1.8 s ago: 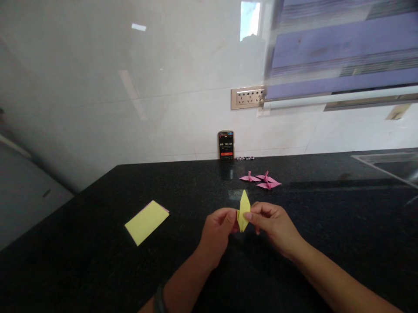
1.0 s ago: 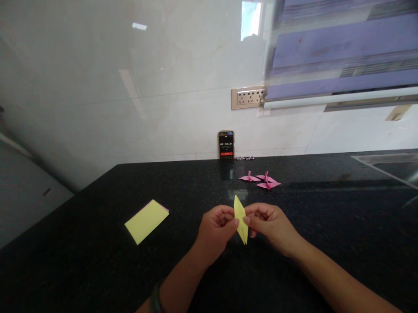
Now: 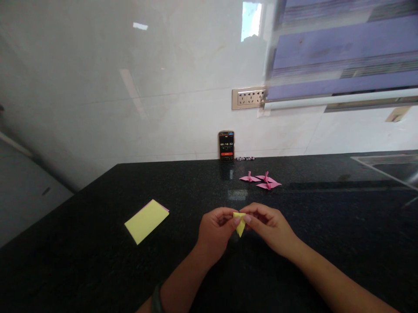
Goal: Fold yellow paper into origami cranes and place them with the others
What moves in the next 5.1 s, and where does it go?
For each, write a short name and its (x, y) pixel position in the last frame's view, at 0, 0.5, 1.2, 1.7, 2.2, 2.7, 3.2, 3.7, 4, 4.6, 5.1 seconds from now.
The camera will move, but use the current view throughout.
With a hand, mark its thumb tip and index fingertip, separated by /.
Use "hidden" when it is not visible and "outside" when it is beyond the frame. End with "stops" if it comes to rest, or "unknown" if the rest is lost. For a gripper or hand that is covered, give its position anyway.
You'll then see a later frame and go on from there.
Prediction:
yellow origami crane: (240, 223) (238, 225) (243, 223) (242, 219) (240, 217) (239, 218) (243, 215) (242, 216) (241, 216) (241, 218) (240, 219)
left hand: (241, 219)/(241, 215) (237, 219)/(242, 218) (251, 227)/(251, 240) (239, 213)/(246, 229) (236, 210)/(245, 227) (234, 211)/(243, 227) (243, 223)/(244, 222) (238, 219)/(243, 220) (238, 220)/(242, 222) (238, 222)/(243, 224) (238, 220)/(240, 218)
right hand: (245, 218)/(240, 215) (243, 220)/(244, 225) (245, 219)/(248, 229) (249, 212)/(248, 225) (246, 217)/(244, 220) (246, 216)/(243, 222) (247, 220)/(246, 226) (247, 222)/(241, 226) (248, 221)/(239, 209) (247, 218)/(243, 222) (245, 218)/(241, 222)

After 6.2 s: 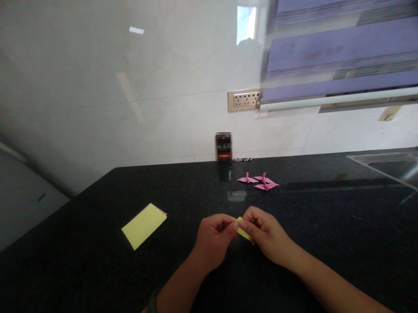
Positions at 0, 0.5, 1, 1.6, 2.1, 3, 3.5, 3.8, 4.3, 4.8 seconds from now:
yellow origami crane: (242, 229) (240, 226) (235, 222) (239, 222) (237, 217) (237, 216) (238, 217) (238, 220) stops
left hand: (239, 223)/(241, 228) (237, 222)/(239, 228) (232, 217)/(232, 224) (243, 225)/(245, 232) (241, 225)/(231, 213) (237, 225)/(234, 221) (240, 225)/(237, 220) (239, 228)/(236, 224) (239, 225)/(233, 220) (237, 224)/(230, 217)
right hand: (240, 222)/(246, 230) (237, 229)/(241, 240) (237, 225)/(245, 240) (245, 214)/(246, 221) (241, 218)/(243, 219) (240, 221)/(242, 221) (241, 221)/(239, 222) (244, 226)/(244, 227) (245, 223)/(242, 224) (240, 222)/(241, 228)

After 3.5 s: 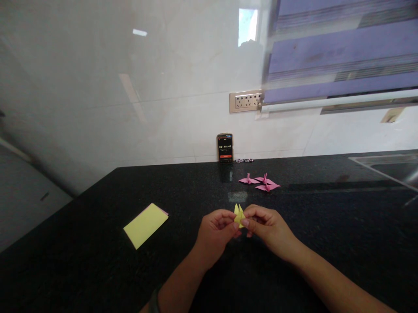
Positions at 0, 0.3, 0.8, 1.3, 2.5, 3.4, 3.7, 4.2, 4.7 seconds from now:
left hand: (241, 224)/(239, 220) (241, 227)/(238, 224) (240, 225)/(234, 220) (238, 224)/(231, 217) (243, 226)/(242, 221) (239, 223)/(236, 217) (239, 223)/(237, 217) (241, 226)/(237, 219) (240, 227)/(237, 223)

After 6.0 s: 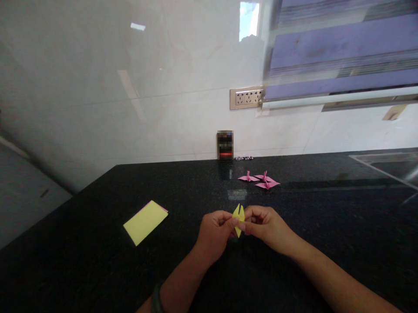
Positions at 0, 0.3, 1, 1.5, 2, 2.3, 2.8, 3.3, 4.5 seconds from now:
yellow origami crane: (238, 219) (238, 220) (241, 223) (239, 221) (239, 219) (237, 217) (237, 229) (237, 233) (236, 233)
right hand: (239, 226)/(240, 225) (241, 223)/(240, 226) (243, 227)/(245, 227) (243, 219)/(244, 226) (239, 225)/(244, 231) (240, 220)/(241, 227) (243, 217)/(240, 221) (244, 226)/(244, 228) (248, 227)/(242, 230)

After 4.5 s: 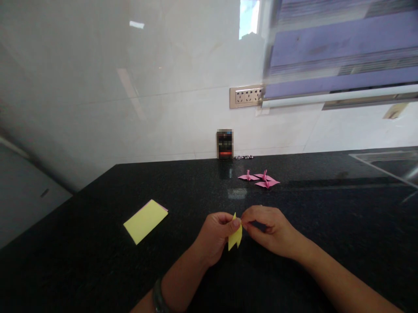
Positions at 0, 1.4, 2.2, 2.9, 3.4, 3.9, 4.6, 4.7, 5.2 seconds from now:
yellow origami crane: (235, 232) (237, 231) (240, 217) (245, 229) (240, 218) (240, 215) (241, 214) (241, 214) (242, 211)
left hand: (241, 221)/(241, 226) (242, 221)/(240, 214) (241, 220)/(240, 231) (242, 225)/(243, 237) (235, 216)/(239, 230) (234, 215)/(237, 232) (234, 214)/(237, 231) (233, 214)/(236, 231) (233, 214)/(236, 226)
right hand: (248, 226)/(242, 229) (242, 221)/(244, 230) (250, 211)/(246, 218) (244, 226)/(248, 237) (244, 216)/(243, 224) (244, 215)/(244, 221) (245, 213)/(247, 223) (245, 213)/(247, 222) (248, 210)/(251, 220)

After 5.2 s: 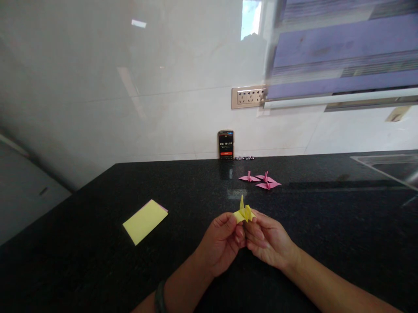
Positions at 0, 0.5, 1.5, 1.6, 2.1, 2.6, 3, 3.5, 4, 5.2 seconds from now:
yellow origami crane: (244, 213) (245, 212) (244, 213) (243, 211) (237, 206) (237, 206) (234, 206) (235, 208) (241, 227) (242, 184)
left hand: (235, 216)/(238, 229) (234, 217)/(237, 226) (227, 209)/(240, 224) (228, 210)/(233, 220) (222, 205)/(225, 213) (222, 204)/(225, 212) (220, 204)/(222, 212) (220, 204)/(221, 213) (229, 212)/(223, 224) (206, 201)/(209, 210)
right hand: (250, 212)/(254, 223) (251, 211)/(255, 222) (251, 209)/(254, 223) (249, 210)/(253, 223) (251, 205)/(250, 215) (252, 204)/(251, 215) (251, 203)/(250, 216) (253, 202)/(255, 219) (247, 217)/(242, 214) (247, 178)/(251, 184)

